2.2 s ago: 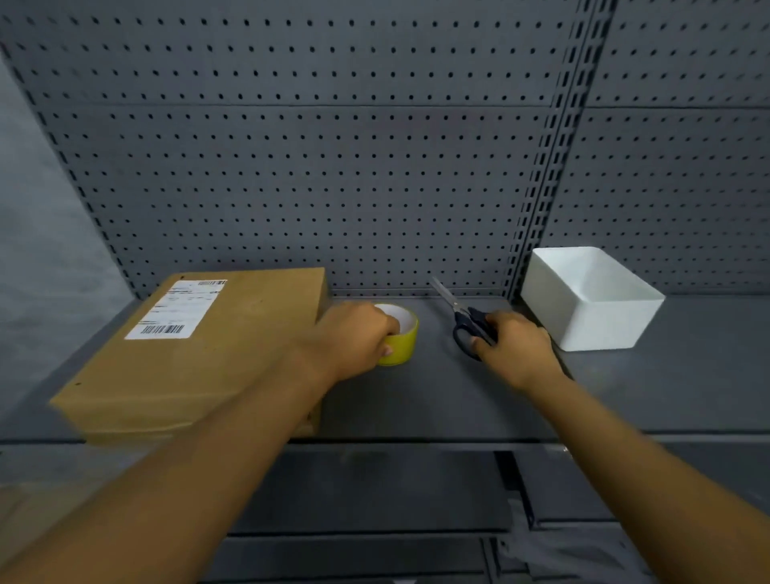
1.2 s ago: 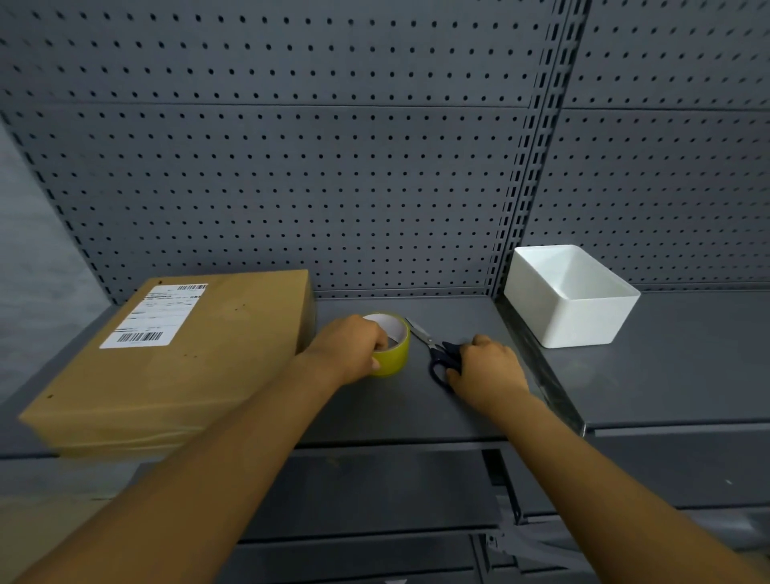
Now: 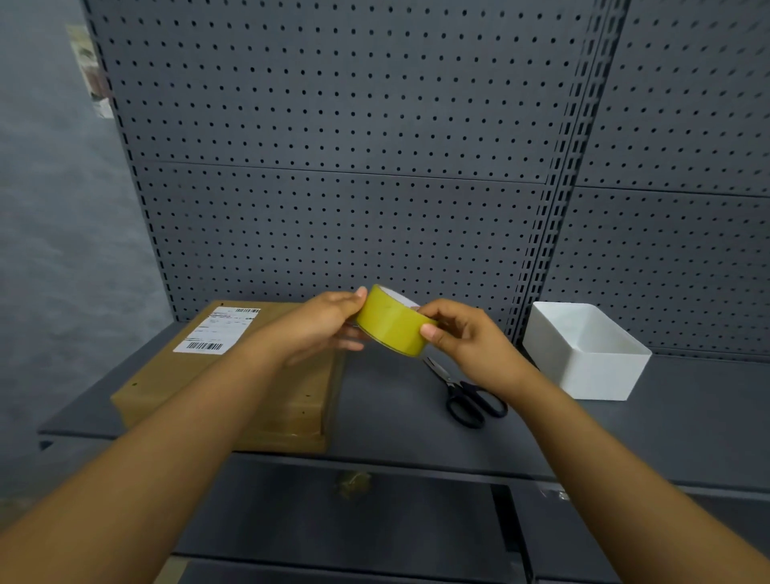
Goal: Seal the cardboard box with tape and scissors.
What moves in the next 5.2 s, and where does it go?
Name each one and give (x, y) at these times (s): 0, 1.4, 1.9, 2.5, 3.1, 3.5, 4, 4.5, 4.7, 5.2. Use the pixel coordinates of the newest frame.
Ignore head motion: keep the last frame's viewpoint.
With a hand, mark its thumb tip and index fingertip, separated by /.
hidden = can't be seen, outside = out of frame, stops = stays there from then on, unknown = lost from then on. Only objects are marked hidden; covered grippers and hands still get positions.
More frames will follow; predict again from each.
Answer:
yellow tape roll: (393, 320) (340, 296) (338, 304) (337, 310) (334, 317) (317, 322) stops
left hand: (367, 291)/(380, 308) (328, 293)/(335, 266) (323, 286)/(330, 281) (322, 299)/(324, 280) (319, 302)/(314, 303) (312, 306)/(309, 292) (314, 305)/(305, 298) (316, 300)/(312, 279) (314, 305)/(311, 296) (317, 303)/(305, 299)
right hand: (421, 328)/(412, 325) (348, 310)/(350, 306) (345, 314)/(351, 315) (341, 313)/(352, 316) (340, 324)/(350, 326) (324, 320)/(335, 328) (329, 319)/(338, 324) stops

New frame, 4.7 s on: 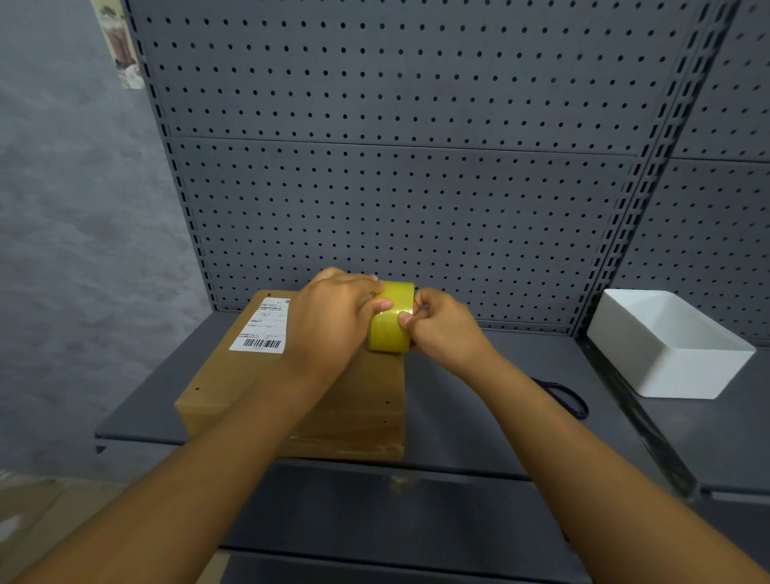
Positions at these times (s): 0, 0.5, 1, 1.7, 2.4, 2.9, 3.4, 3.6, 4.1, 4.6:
left hand: (388, 299)/(380, 288) (390, 298)/(375, 293) (388, 294)/(375, 283) (385, 292)/(374, 285) (387, 297)/(374, 293) (381, 290)/(376, 288) (372, 280)/(369, 282) (369, 284)/(369, 286) (379, 297)/(378, 282) (379, 290)/(373, 285)

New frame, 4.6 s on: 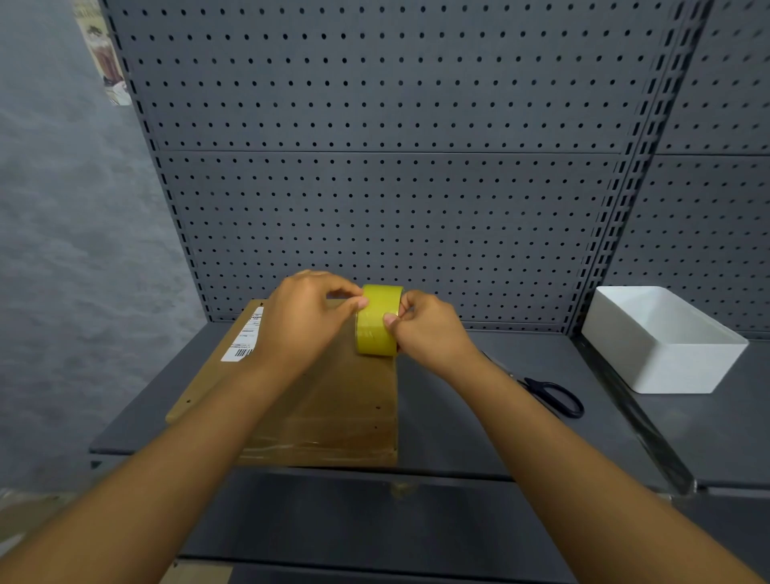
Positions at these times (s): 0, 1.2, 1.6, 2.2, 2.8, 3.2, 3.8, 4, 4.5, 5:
brown cardboard box with label: (298, 374) (298, 374) (298, 374) (298, 374) (298, 374) (298, 374) (298, 374) (297, 374) (287, 374) (271, 391)
yellow tape roll: (379, 320) (380, 320) (374, 320) (392, 311) (391, 315) (412, 225) (413, 281) (423, 313) (391, 343) (421, 362)
left hand: (367, 296)/(362, 291) (366, 293)/(361, 295) (335, 293)/(351, 292) (358, 279)/(369, 280) (357, 296)/(371, 294) (381, 195)/(392, 198) (372, 258)/(368, 241) (309, 313)/(289, 287) (274, 328)/(263, 337) (254, 332)/(241, 319)
right hand: (385, 312)/(400, 321) (386, 311)/(403, 320) (374, 299)/(388, 313) (388, 315)/(395, 302) (388, 318)/(396, 307) (413, 216)/(419, 218) (418, 265)/(434, 279) (427, 287)/(441, 295) (379, 340)/(408, 328) (411, 362)/(436, 341)

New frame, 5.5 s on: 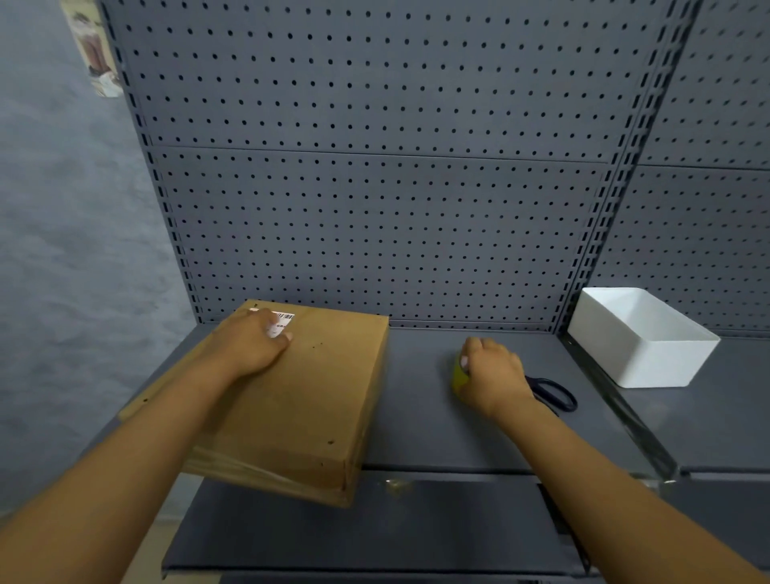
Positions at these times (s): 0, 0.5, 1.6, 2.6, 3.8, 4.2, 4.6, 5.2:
brown cardboard box with label: (279, 393) (261, 402) (299, 403) (309, 421) (311, 412) stops
yellow tape roll: (467, 374) (483, 377) (483, 377) (483, 377) (427, 323) (419, 324) (421, 319) (445, 319)
left hand: (290, 329)/(275, 314) (240, 333)/(218, 332) (274, 334)/(236, 318) (350, 344)/(341, 328) (400, 291)/(409, 305) (400, 296)/(395, 296) (401, 288)/(392, 294) (390, 292)/(378, 303)
right hand: (463, 370)/(468, 349) (356, 363)/(376, 346) (367, 366)/(391, 346) (411, 348)/(426, 336) (434, 335)/(436, 329) (425, 331)/(427, 322) (429, 295)/(441, 313) (417, 292)/(452, 313)

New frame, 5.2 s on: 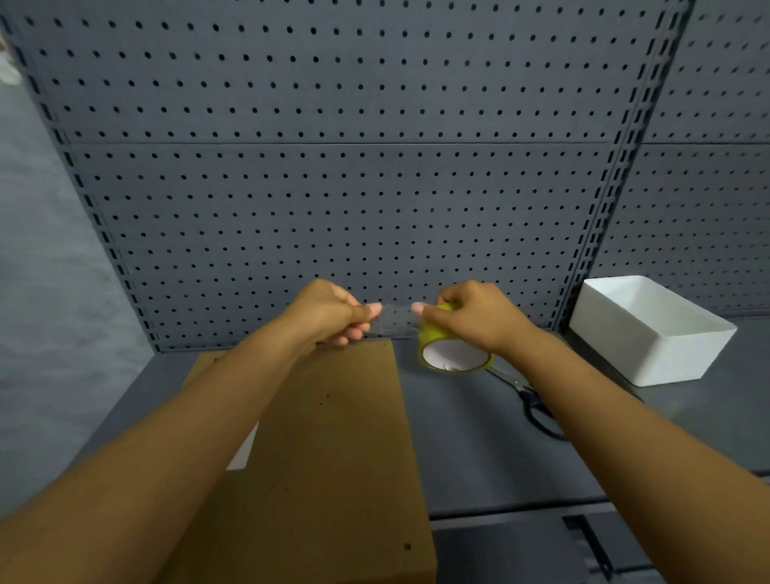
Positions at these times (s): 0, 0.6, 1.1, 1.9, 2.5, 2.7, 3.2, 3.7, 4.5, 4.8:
yellow tape roll: (455, 338) (455, 359) (451, 364) (447, 372) stops
black-handled scissors: (529, 400) (529, 400) (529, 400) (529, 400) (529, 400) (529, 400) (529, 400) (535, 397) (460, 397) (446, 437)
left hand: (382, 306)/(369, 319) (379, 331)/(364, 342) (377, 337)/(363, 342) (386, 363)/(401, 334) (385, 341)/(397, 314) (395, 364)/(406, 335) (422, 330)/(424, 333) (456, 344)/(444, 357) (448, 342)/(445, 342) (451, 341)/(446, 338)
right hand: (414, 303)/(455, 325) (411, 337)/(448, 336) (408, 344)/(442, 344) (405, 346)/(442, 352) (417, 331)/(461, 345) (431, 326)/(457, 356) (469, 334)/(480, 357) (532, 419)/(552, 394) (457, 399)/(466, 416) (445, 437)/(454, 472)

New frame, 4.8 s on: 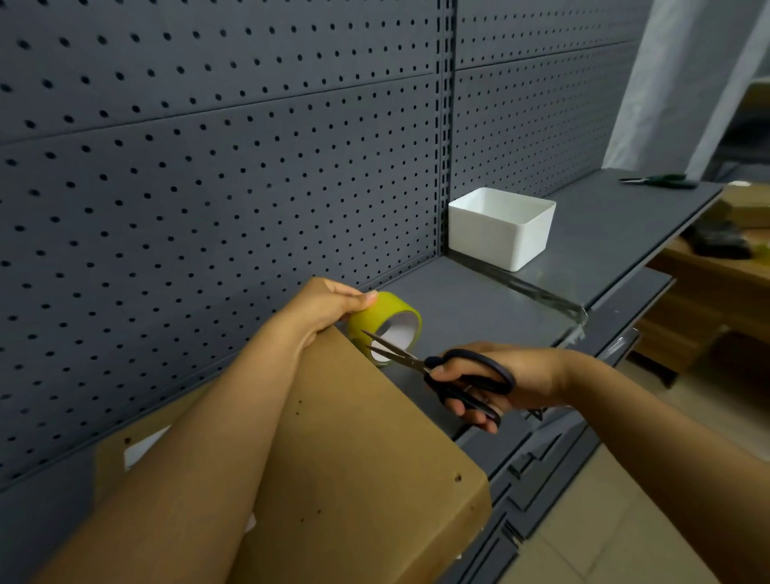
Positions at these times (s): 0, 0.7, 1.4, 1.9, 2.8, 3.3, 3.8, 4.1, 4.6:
yellow tape roll: (385, 328) (386, 326) (387, 327) (389, 327) (400, 317) (410, 301) (443, 295) stops
black-handled scissors: (440, 371) (404, 368) (405, 367) (464, 384) (489, 320) stops
left hand: (378, 296)/(369, 296) (380, 298)/(373, 299) (380, 296)/(372, 296) (380, 294)/(374, 295) (380, 298)/(382, 295) (340, 281)/(336, 307) (328, 343)/(320, 313) stops
right hand: (427, 376)/(447, 400) (385, 358)/(405, 397) (387, 362)/(394, 389) (440, 398)/(453, 396) (417, 297)/(419, 287) (396, 317)/(403, 302) (356, 305)/(344, 293) (326, 347)/(323, 345) (334, 342)/(329, 316)

